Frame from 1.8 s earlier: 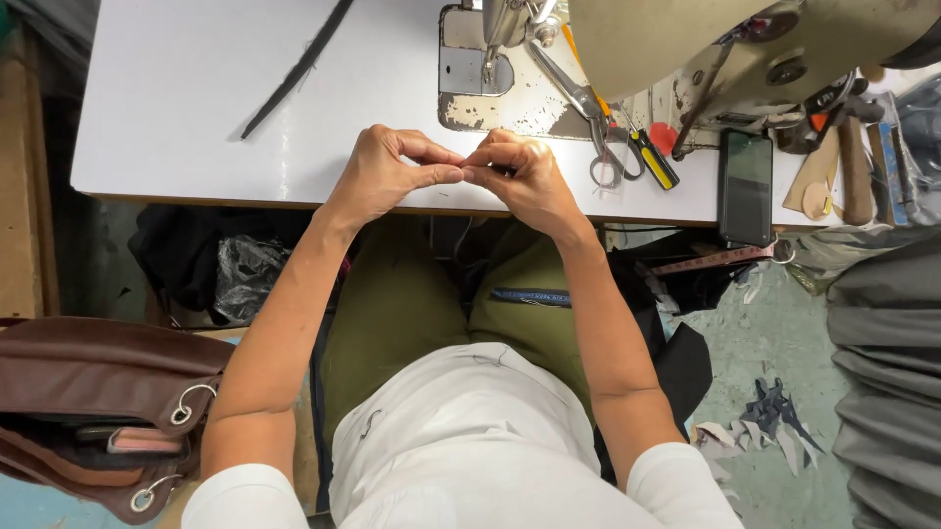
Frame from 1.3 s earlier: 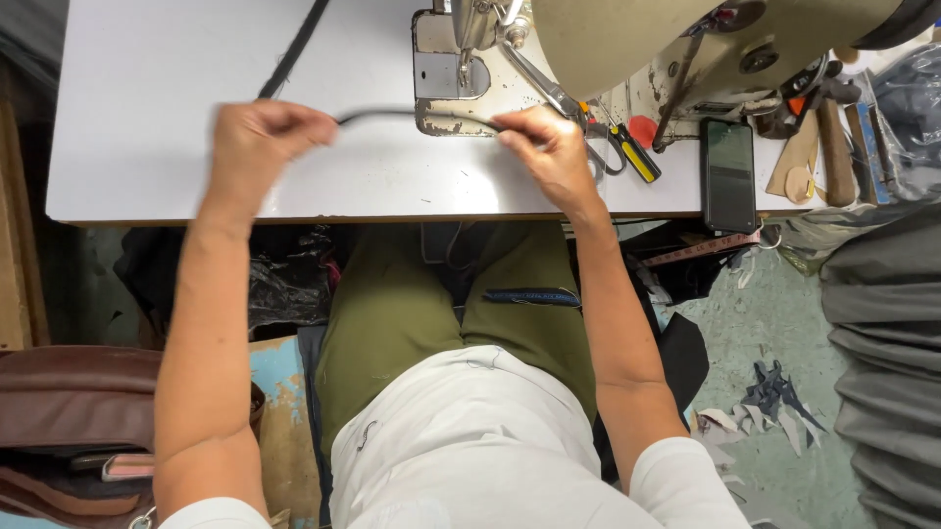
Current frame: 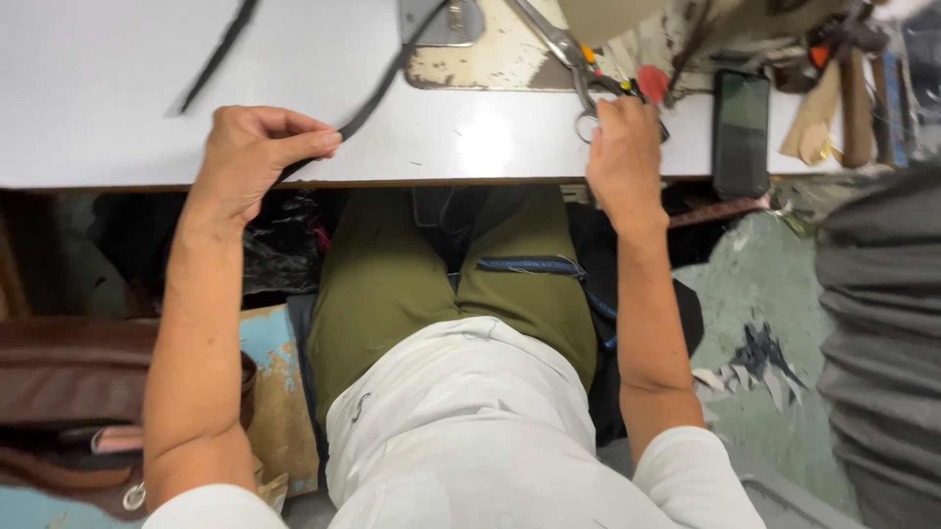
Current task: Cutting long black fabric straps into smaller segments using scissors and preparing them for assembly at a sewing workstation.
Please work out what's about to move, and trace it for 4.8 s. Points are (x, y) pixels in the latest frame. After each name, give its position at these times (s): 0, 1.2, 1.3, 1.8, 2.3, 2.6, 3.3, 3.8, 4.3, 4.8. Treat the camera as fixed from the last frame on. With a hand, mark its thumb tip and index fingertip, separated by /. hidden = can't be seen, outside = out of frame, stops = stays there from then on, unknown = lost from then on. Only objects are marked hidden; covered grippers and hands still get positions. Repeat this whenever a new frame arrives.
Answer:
large metal scissors: (573, 62) (365, 229) (365, 224) (367, 213) (394, 204) (440, 186) (452, 187) (430, 159) (388, 124) (394, 110)
black fabric strap: (379, 91) (369, 96) (373, 99) (384, 94) (394, 88) (394, 88) (395, 94) (360, 113) (397, 153) (389, 142)
short black strap piece: hidden hidden hidden hidden (292, 102) (300, 67) (270, 132) stops
short black template strip: hidden hidden hidden hidden hidden hidden (384, 154) (349, 193) (369, 187) (390, 181)
left hand: (338, 140)/(331, 135) (306, 160)/(308, 156) (313, 160)/(311, 157) (322, 155)/(323, 153) (303, 104)/(283, 88) (306, 62)/(287, 73) (405, 118)/(380, 114) (365, 145)/(351, 125) (403, 179)/(388, 178) (380, 204)/(375, 191)
right hand: (602, 132)/(601, 109) (402, 282)/(432, 282) (400, 280)/(433, 277) (393, 269)/(433, 272) (414, 259)/(450, 267) (446, 243)/(478, 259) (452, 243)/(483, 260) (429, 227)/(428, 212) (394, 198)/(398, 185) (388, 177)/(403, 182)

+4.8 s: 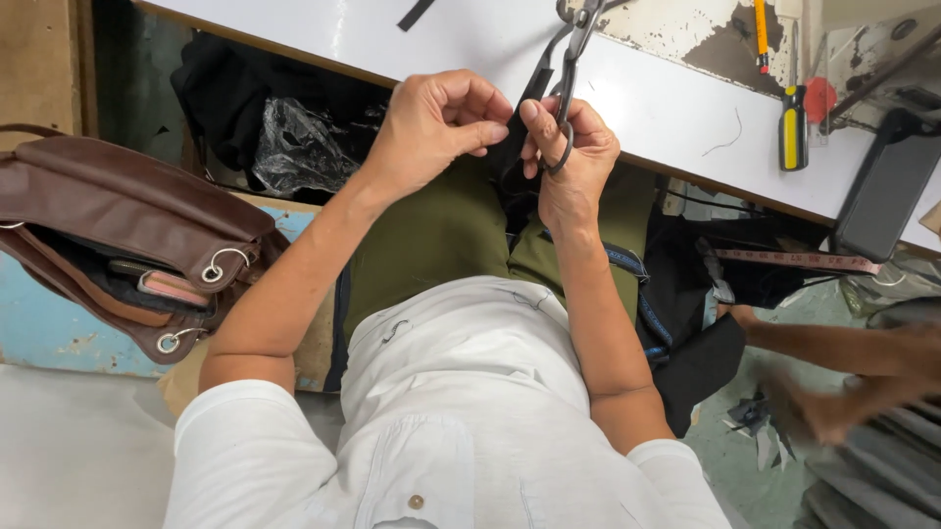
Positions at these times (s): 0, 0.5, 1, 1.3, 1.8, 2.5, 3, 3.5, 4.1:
large metal scissors: (581, 26) (593, 27) (618, 41) (595, 50) (588, 59) (608, 61) (597, 70) (597, 67) (544, 181)
black fabric strap: (541, 66) (548, 68) (571, 97) (548, 96) (529, 73) (558, 98) (549, 109) (551, 107) (551, 40)
short black template strip: (526, 110) (533, 101) (513, 123) (499, 117) (497, 100) (490, 131) (479, 131) (463, 136) hidden
left hand: (507, 131)/(507, 116) (516, 144)/(501, 126) (504, 138)/(497, 120) (489, 126)/(488, 113) (462, 115)/(462, 100) (468, 141)/(459, 122) (467, 137)/(450, 112) (501, 143)/(495, 111) (492, 53)/(487, 51)
right hand: (527, 104)/(537, 116) (531, 103)/(540, 116) (555, 101)/(559, 123) (540, 116)/(542, 116) (518, 127)/(529, 144) (511, 115)/(534, 141) (521, 118)/(538, 150) (509, 125)/(531, 149) (531, 253)/(538, 264)

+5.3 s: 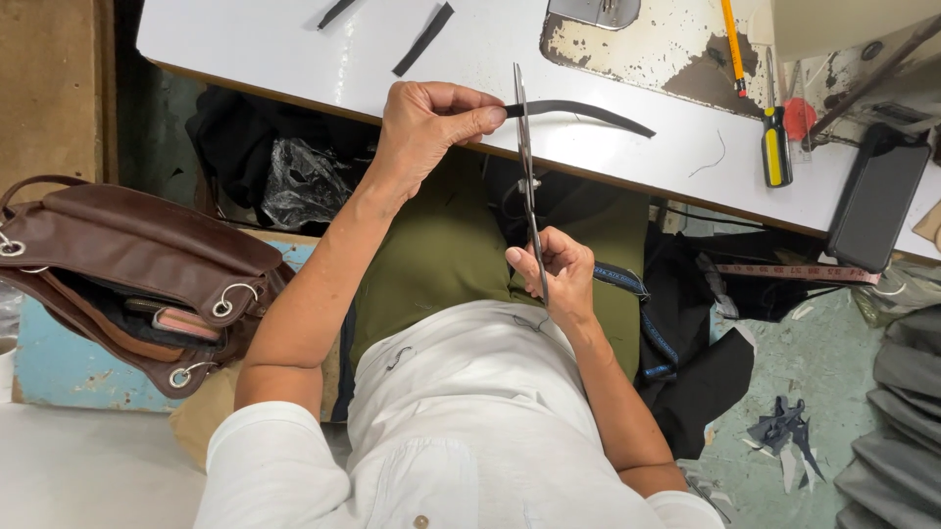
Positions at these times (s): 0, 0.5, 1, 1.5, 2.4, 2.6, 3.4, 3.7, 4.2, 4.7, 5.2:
large metal scissors: (528, 185) (525, 185) (527, 180) (692, 134) (709, 89) stops
black fabric strap: (562, 106) (558, 109) (580, 96) (580, 96) (624, 85) (632, 99) (627, 121) (611, 122) (604, 125) (608, 137) (612, 135)
short black strap piece: hidden hidden (505, 102) (488, 22) (469, 37) stops
short black template strip: hidden hidden hidden hidden (550, 104) (551, 124) (558, 107) (546, 108) (542, 114) hidden hidden
left hand: (503, 115)/(501, 112) (501, 117)/(498, 113) (501, 103)/(499, 104) (512, 20)/(495, 18) (594, 103)/(580, 94) (591, 122)/(573, 112) (571, 105)/(560, 95) (567, 107)/(554, 96) (554, 108)/(547, 99) (580, 137)/(577, 132) (585, 145)/(572, 146)
right hand: (510, 250)/(534, 270) (509, 249)/(531, 268) (508, 238)/(546, 264) (656, 192)/(714, 232) (655, 122)/(650, 110) (617, 115)/(612, 103) (613, 122)/(612, 119) (613, 123)/(614, 125) (607, 127)/(607, 133) (587, 138)/(586, 139) (579, 145)/(603, 162)

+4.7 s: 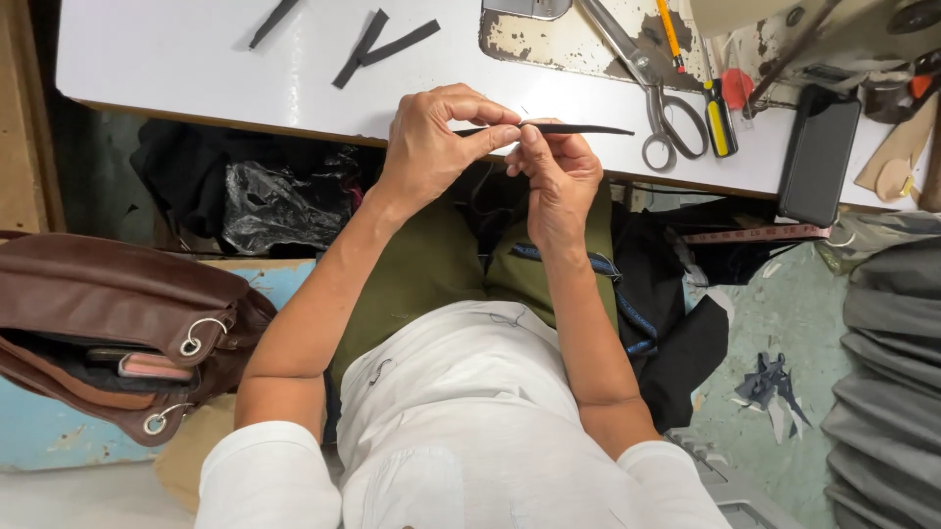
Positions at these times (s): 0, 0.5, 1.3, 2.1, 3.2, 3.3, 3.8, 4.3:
black fabric strap: (547, 128) (550, 125) (514, 126) (504, 127) (508, 134) (507, 140) (509, 148) (465, 133)
left hand: (519, 131)/(516, 126) (525, 139)/(513, 141) (515, 135)/(511, 134) (516, 146)/(494, 91) (490, 138)/(469, 116) (488, 137)/(482, 119) (515, 160)/(515, 137) (464, 139)/(471, 115)
right hand: (528, 131)/(527, 132) (519, 139)/(545, 153) (521, 142)/(524, 127) (547, 141)/(540, 136) (546, 138)/(541, 133) (540, 142)/(537, 139) (533, 151)/(534, 149) (669, 170)/(679, 150)

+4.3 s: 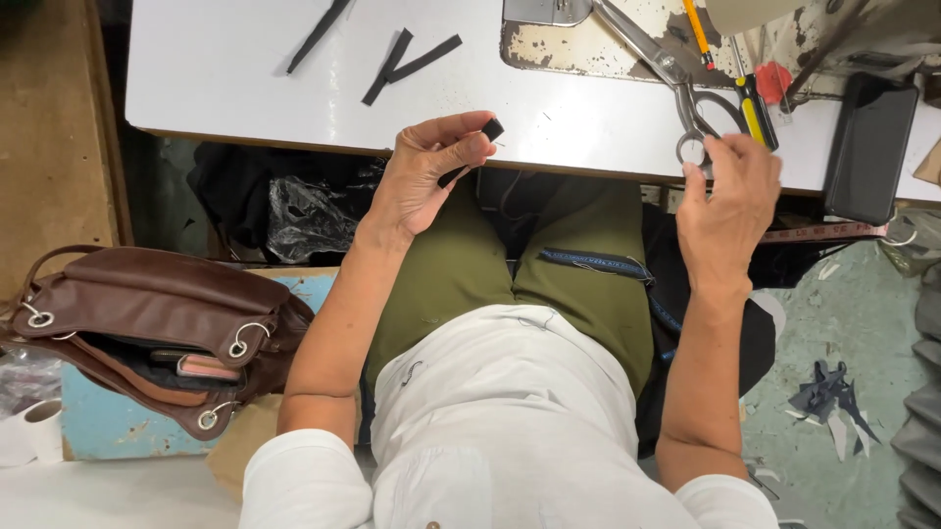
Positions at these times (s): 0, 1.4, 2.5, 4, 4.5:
large metal scissors: (675, 73) (539, 246) (532, 246) (638, 45) (649, 39)
black fabric strap: (482, 137) (455, 137) (475, 153) (440, 52) outside
long black fabric strap: (319, 32) (319, 32) (319, 32) hidden outside
short black strap piece: (388, 66) (388, 66) (388, 66) (388, 66) (372, 32)
short black strap piece: (426, 59) (426, 59) (426, 59) (426, 59) outside
left hand: (481, 143)/(488, 119) (455, 143)/(451, 122) (477, 166)/(471, 139) unknown
right hand: (696, 165)/(705, 144) (579, 303)/(576, 316) (562, 307)/(571, 318) (610, 103)/(620, 84) (389, 53)/outside

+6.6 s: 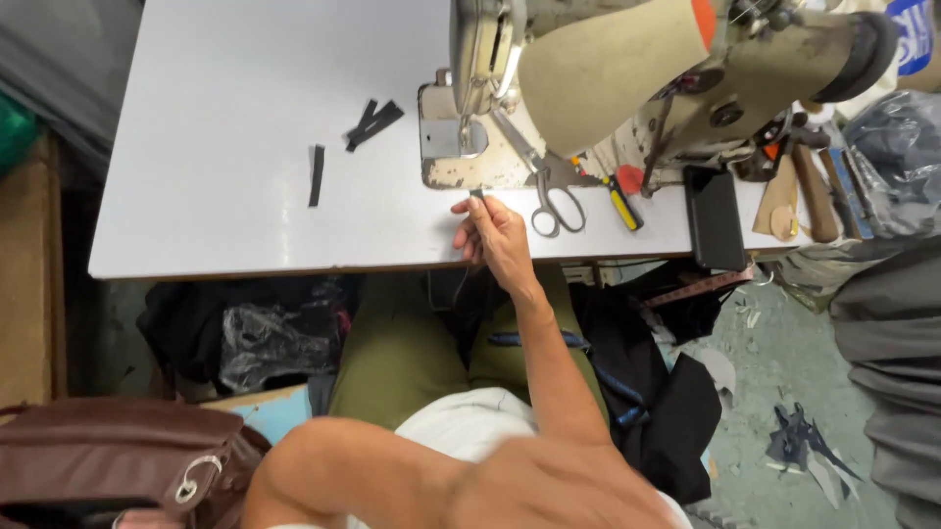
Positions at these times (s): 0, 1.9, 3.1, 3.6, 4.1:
long black fabric strap: hidden hidden (425, 254) (446, 252) (457, 258)
short black template strip: (476, 197) (479, 233) hidden hidden hidden
right hand: (475, 199)/(456, 209) (478, 214)/(455, 223) (495, 248)/(492, 260) (551, 231)/(546, 243) (613, 230)/(609, 245)

